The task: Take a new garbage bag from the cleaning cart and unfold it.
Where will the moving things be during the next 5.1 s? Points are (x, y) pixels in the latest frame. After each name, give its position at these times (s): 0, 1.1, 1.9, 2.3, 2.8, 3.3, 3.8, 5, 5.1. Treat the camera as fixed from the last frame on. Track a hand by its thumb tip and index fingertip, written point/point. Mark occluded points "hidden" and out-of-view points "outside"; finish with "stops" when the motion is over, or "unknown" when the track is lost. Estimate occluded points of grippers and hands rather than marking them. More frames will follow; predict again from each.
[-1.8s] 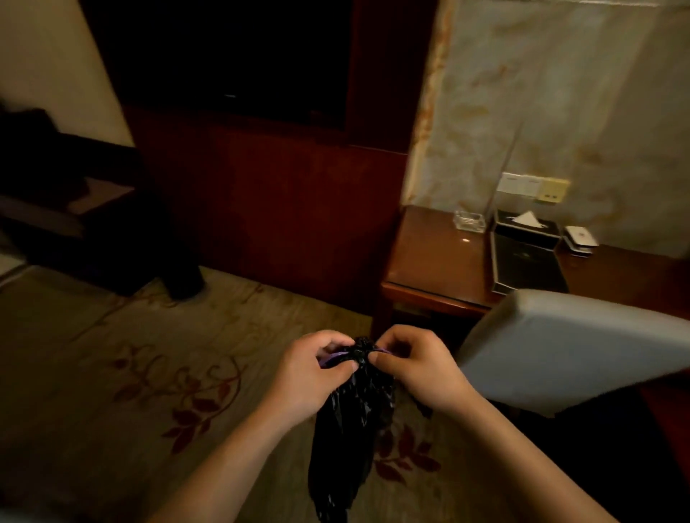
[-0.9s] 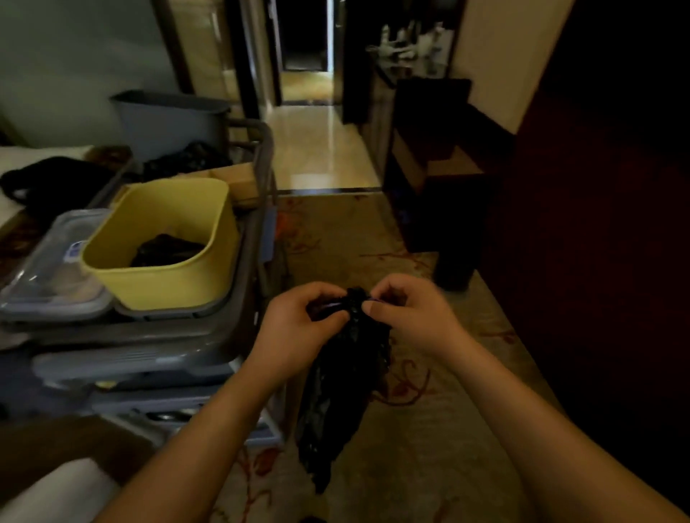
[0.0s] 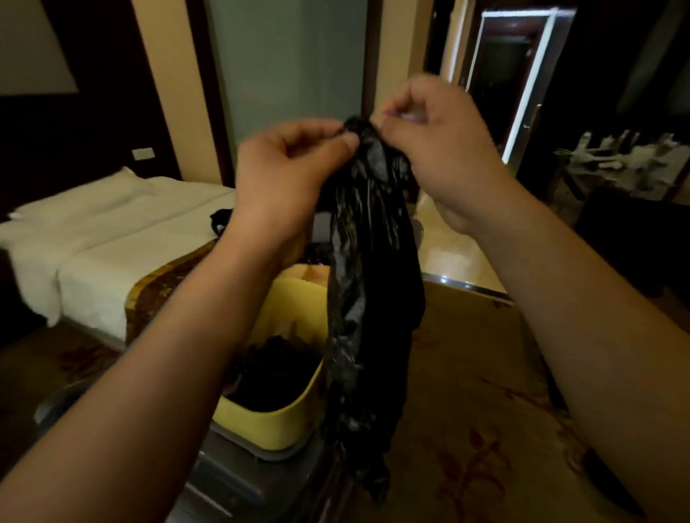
tied black garbage bag with purple drawstring: (372, 302) (298, 349) (314, 338) stops
new black garbage bag: (327, 254) (327, 254) (327, 254) (327, 254) (327, 254) (327, 254) (328, 245) (316, 233) (308, 246)
left hand: (352, 144)/(352, 139) (277, 311)/(284, 301) (289, 329)/(269, 299) (303, 317)/(270, 290) (324, 283)/(297, 258) (344, 276)/(311, 262) (333, 285)/(304, 268) (296, 245)/(298, 236) (284, 257)/(288, 247)
right hand: (374, 116)/(376, 119) (293, 301)/(290, 301) (295, 316)/(289, 312) (325, 299)/(311, 288) (337, 270)/(326, 260) (355, 257)/(341, 246) (345, 242)/(346, 247) (355, 188)/(357, 188) (348, 201)/(347, 211)

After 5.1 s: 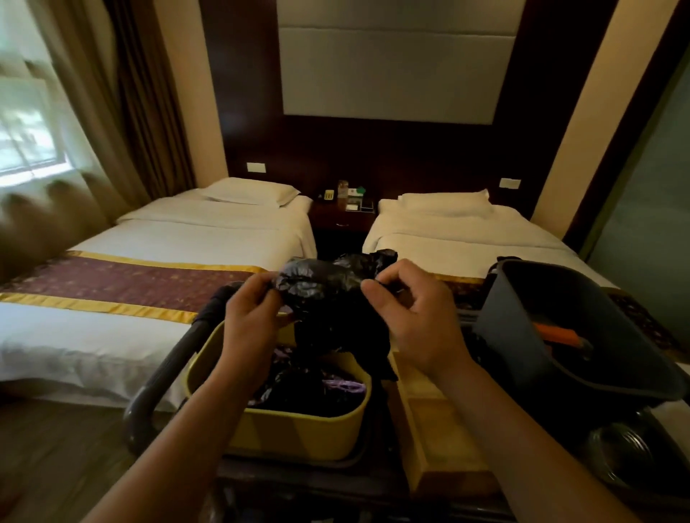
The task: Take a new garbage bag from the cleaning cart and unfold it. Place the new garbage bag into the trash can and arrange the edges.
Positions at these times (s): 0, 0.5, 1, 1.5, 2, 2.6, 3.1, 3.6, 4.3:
new black garbage bag: (336, 302) (98, 381) outside outside outside outside outside outside outside
left hand: (281, 286)/(294, 282) outside outside outside outside outside outside outside outside
right hand: (368, 278)/(375, 294) (163, 361)/(169, 359) outside outside outside outside outside outside outside

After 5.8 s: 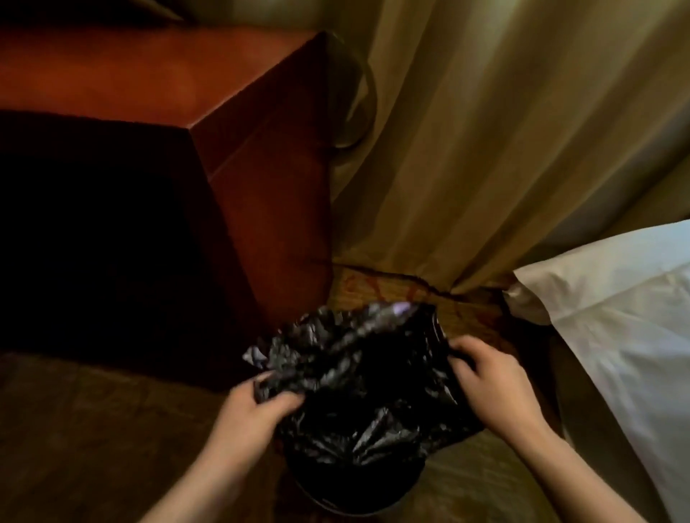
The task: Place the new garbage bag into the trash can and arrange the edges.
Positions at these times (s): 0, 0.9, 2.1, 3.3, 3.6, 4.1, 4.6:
new black garbage bag: (361, 383) (372, 374) (356, 429) (353, 435) (357, 436) (358, 442) (363, 437)
left hand: (309, 400)/(308, 388) (286, 372)/(287, 369) (289, 512)/(303, 407) (347, 488)/(332, 446) (319, 522)/(316, 520) (352, 519)/(323, 517) (304, 443)/(276, 406)
right hand: (449, 356)/(440, 346) (389, 429)/(381, 429) (404, 404)/(400, 351) (402, 489)/(388, 442) (425, 471)/(413, 475) (416, 497)/(438, 508) (423, 403)/(416, 380)

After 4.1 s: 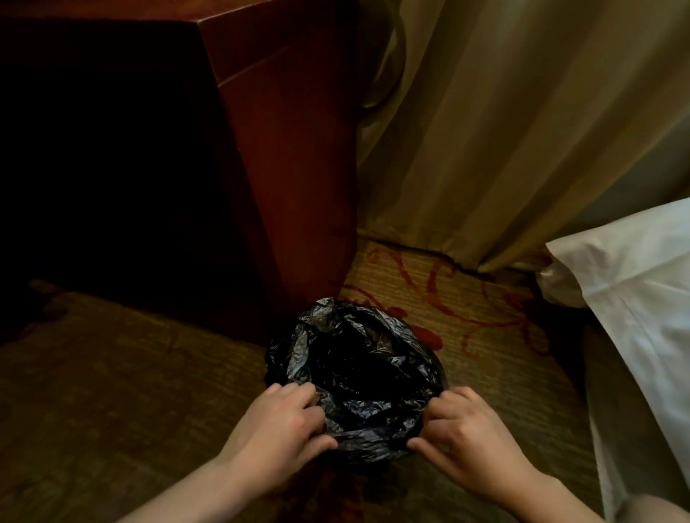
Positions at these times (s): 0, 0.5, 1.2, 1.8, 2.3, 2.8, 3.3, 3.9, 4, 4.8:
new black garbage bag: (356, 380) (363, 379) (370, 378) (373, 376) (370, 376) (370, 375) (366, 377) (365, 375) (364, 375) (377, 366)
left hand: (341, 444)/(315, 441) (304, 375)/(282, 340) (352, 439)/(315, 332) (359, 451)/(322, 336) (361, 455)/(325, 339) (364, 456)/(327, 341) (362, 455)/(323, 340) (361, 404)/(317, 336) (359, 398)/(317, 335) (371, 359)/(333, 312)
right hand: (409, 436)/(430, 451) (427, 355)/(424, 335) (435, 420)/(428, 371) (444, 383)/(431, 393) (438, 383)/(444, 390) (446, 396)/(448, 389) (435, 381)/(443, 382) (438, 383)/(424, 386) (436, 397)/(422, 389) (439, 369)/(436, 371)

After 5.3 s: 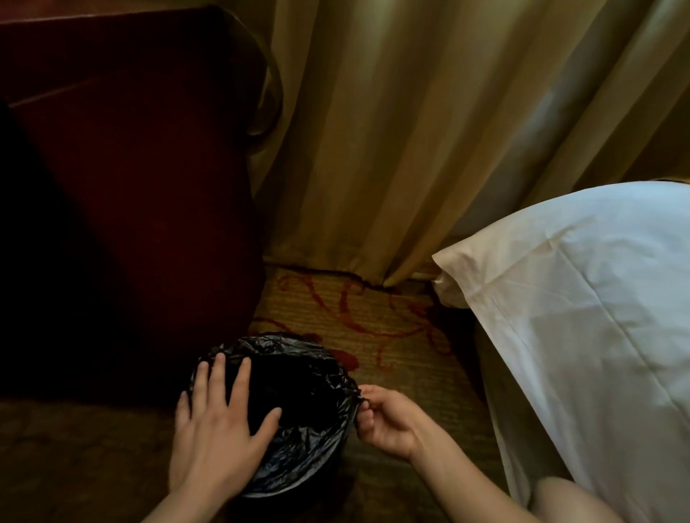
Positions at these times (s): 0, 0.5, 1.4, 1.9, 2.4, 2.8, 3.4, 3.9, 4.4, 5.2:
new black garbage bag: (289, 408) (286, 408) (285, 408) (286, 409) (272, 401) (273, 409) (262, 416) stops
round black trash can: (285, 427) (285, 427) (285, 427) (285, 427) (285, 427) (271, 428) (263, 433) stops
left hand: (277, 406)/(243, 354) (270, 399)/(239, 355) (254, 394)/(228, 359) (257, 398)/(230, 359) (311, 461)/(294, 407) outside/(282, 514) (278, 489)/(264, 451) (251, 421)/(228, 367) (264, 407)/(235, 354) (147, 304)/(151, 222)
right hand: (357, 405)/(357, 393) (351, 400)/(352, 401) (344, 404)/(342, 406) (353, 411)/(349, 406) (317, 366)/(326, 335) (299, 346)/(298, 320) (315, 416)/(312, 359) (308, 412)/(314, 351) (294, 401)/(305, 339) (273, 253)/(308, 194)

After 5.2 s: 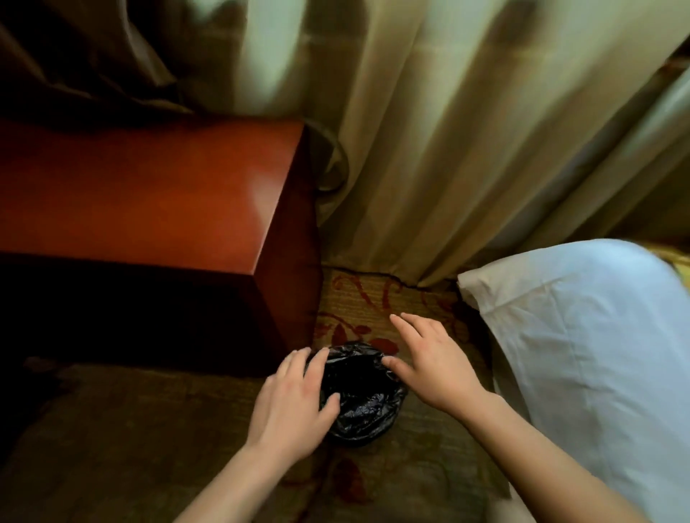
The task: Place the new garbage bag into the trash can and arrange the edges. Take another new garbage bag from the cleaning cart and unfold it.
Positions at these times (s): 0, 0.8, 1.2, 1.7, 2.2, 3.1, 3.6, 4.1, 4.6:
left hand: (339, 385)/(323, 337) (438, 305)/(411, 130) unknown

